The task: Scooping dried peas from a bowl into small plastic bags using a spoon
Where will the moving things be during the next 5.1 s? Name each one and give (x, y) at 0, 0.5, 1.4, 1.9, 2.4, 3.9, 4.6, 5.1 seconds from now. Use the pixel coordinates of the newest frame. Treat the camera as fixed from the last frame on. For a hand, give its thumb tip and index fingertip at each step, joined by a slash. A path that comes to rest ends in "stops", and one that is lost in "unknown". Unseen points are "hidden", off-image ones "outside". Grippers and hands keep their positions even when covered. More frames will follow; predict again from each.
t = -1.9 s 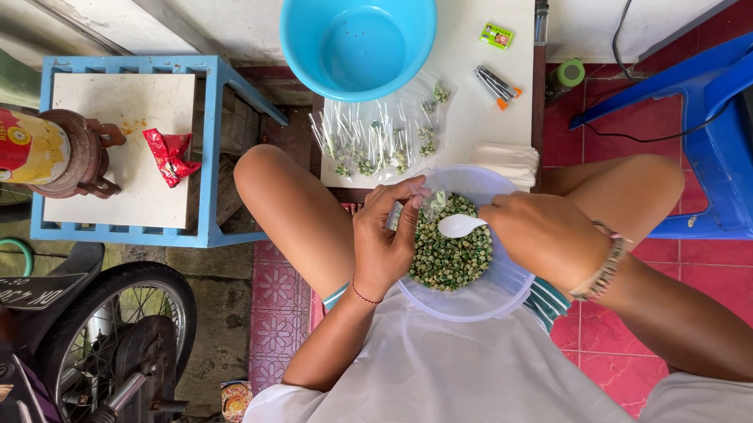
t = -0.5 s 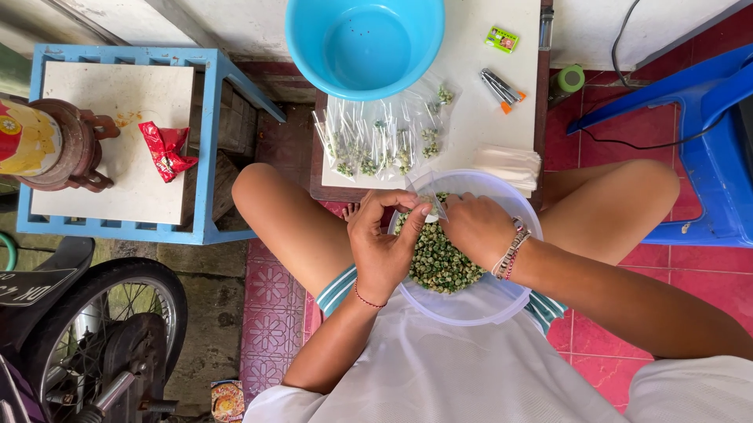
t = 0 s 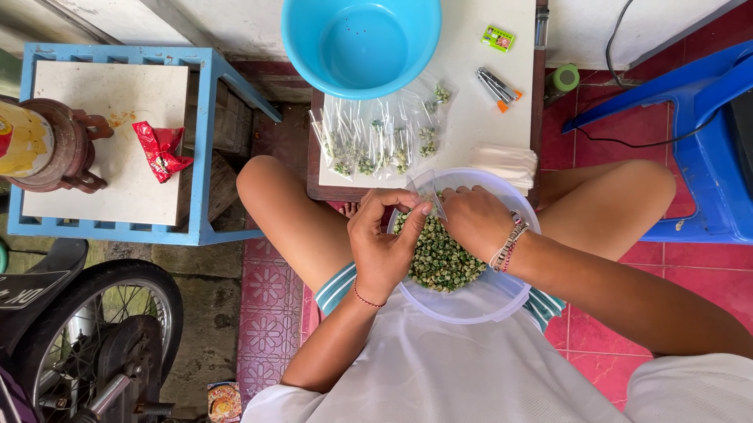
white plastic spoon: (431, 218) (431, 218) (430, 219) hidden hidden (409, 220) (425, 220) (427, 224)
right hand: (446, 208)/(453, 208) (442, 211)/(451, 212) (438, 214)/(453, 224) (440, 208)/(449, 210) (436, 210)/(441, 210) (440, 213)/(445, 220) (435, 214)/(438, 221) (440, 216)/(448, 236)

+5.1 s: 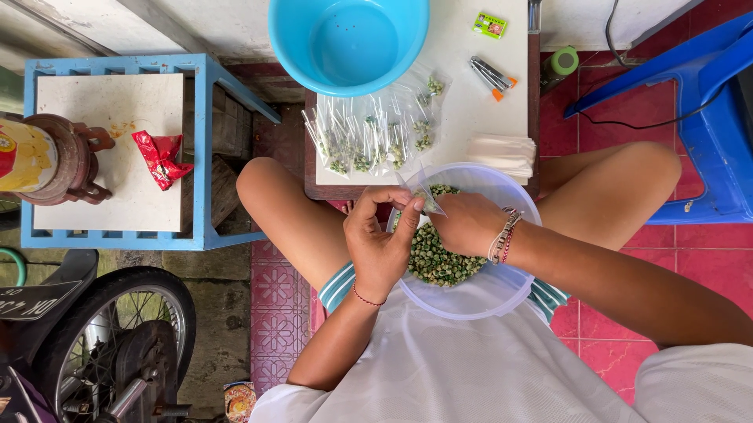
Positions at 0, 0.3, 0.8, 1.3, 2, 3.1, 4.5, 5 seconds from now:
white plastic spoon: (422, 220) (422, 220) (421, 216) (423, 233) (485, 162) hidden (442, 359) (443, 294)
small clear plastic bag: (420, 194) (421, 193) (420, 192) (418, 194) (431, 195) (411, 122) hidden (448, 94)
left hand: (419, 197)/(408, 197) (419, 198)/(408, 198) (420, 198)/(407, 198) (418, 198)/(406, 197) (436, 204)/(428, 199) (408, 124)/(401, 119) (479, 117)/(482, 111) (491, 140)/(485, 136)
right hand: (435, 211)/(444, 231) (435, 212)/(447, 232) (435, 207)/(437, 225) (448, 226)/(451, 233) (556, 166)/(514, 155) unknown

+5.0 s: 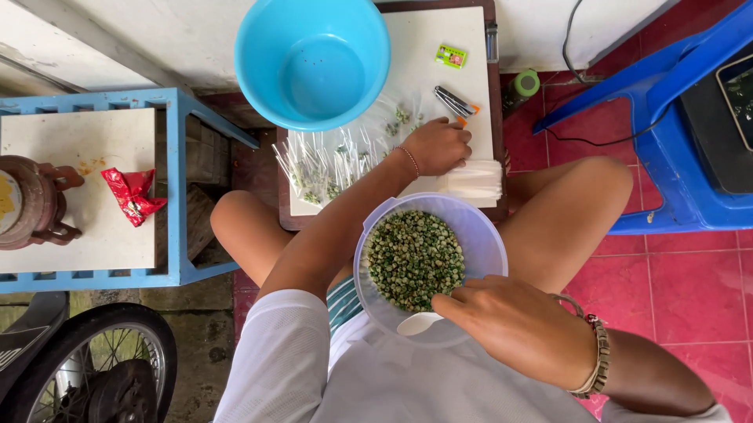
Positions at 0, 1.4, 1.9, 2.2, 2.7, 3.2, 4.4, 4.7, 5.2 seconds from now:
white plastic spoon: (420, 322) (417, 256) (417, 246) (416, 232) (413, 224) (414, 226) (419, 241) (420, 241) (422, 246)
small clear plastic bag: hidden (466, 134) (364, 156) (331, 221) (343, 245) (356, 240) (391, 235) (404, 233) (409, 243)
left hand: (463, 162)/(457, 158) (462, 140)/(461, 130) (380, 159)/(370, 124) (341, 214)/(331, 211) (351, 247)/(347, 242) (370, 245)/(360, 230) (402, 251)/(386, 243) (387, 241)/(387, 238) (403, 247)/(385, 249)
right hand: (486, 312)/(466, 322) (467, 262)/(441, 253) (459, 251)/(443, 248) (447, 236)/(440, 238) (442, 229)/(437, 226) (439, 232)/(436, 231) (451, 243)/(443, 242) (448, 239)/(441, 236) (450, 247)/(447, 253)

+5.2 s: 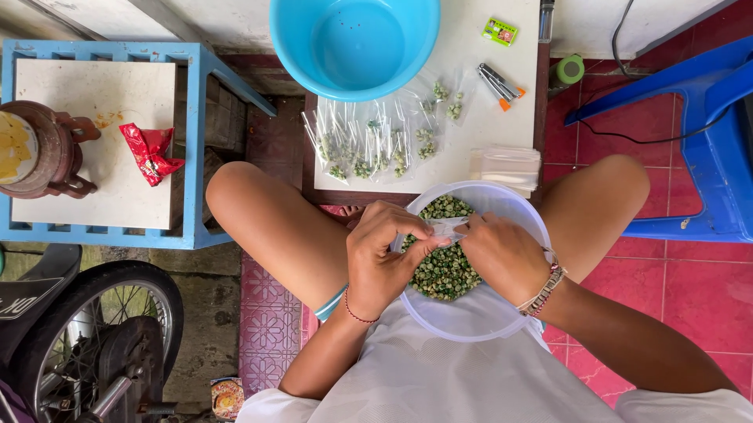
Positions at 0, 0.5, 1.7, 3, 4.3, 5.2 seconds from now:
white plastic spoon: (451, 234) (449, 230) (529, 211) (443, 252) (444, 257) (437, 257)
right hand: (480, 237)/(476, 243) (476, 230)/(472, 238) (630, 239)/(573, 222) (486, 254)/(471, 255) (485, 250)/(464, 250) (473, 252)/(456, 253)

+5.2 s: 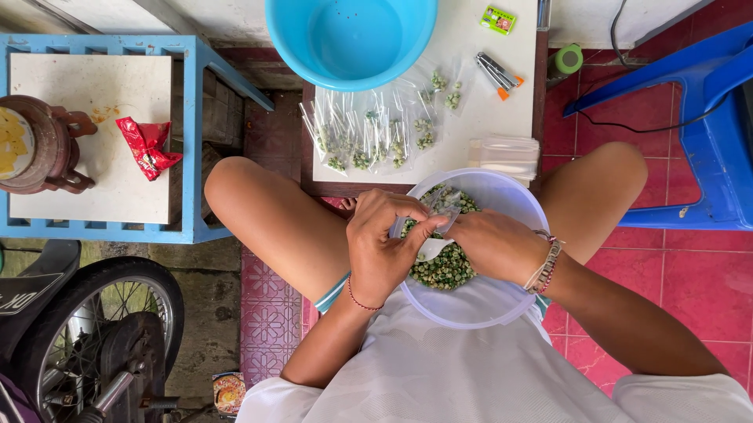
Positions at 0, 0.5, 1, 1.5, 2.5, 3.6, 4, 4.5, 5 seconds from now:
white plastic spoon: (435, 247) (489, 244) (476, 184) (478, 231) (437, 248) (438, 260) (497, 232) (485, 170) (453, 232)
right hand: (471, 242)/(454, 243) (538, 247)/(518, 247) (545, 193)/(524, 192) (526, 234)/(505, 233) (475, 240)/(460, 245) (474, 254)/(462, 253) (564, 245)/(533, 230) (551, 187)/(529, 175) (501, 231)/(481, 225)

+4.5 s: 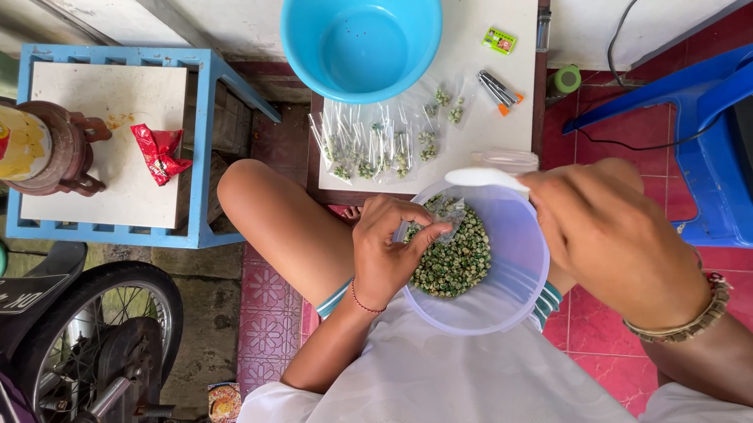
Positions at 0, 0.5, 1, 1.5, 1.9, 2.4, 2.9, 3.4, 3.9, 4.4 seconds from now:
white plastic spoon: (485, 179) (454, 241) (445, 242) hidden hidden hidden hidden (423, 235) (466, 258) (489, 266)
left hand: (450, 225)/(428, 225) (449, 224)/(426, 224) (446, 222)/(424, 220) (446, 222)/(427, 228) (446, 222)/(436, 222) stops
right hand: (547, 196)/(526, 184) (501, 241)/(481, 235) (453, 226)/(453, 233) (456, 225)/(453, 228) (457, 224)/(453, 229) (460, 226)/(460, 235) (452, 224)/(452, 232) (472, 238)/(460, 232) (515, 254)/(489, 249) (537, 267)/(513, 262)

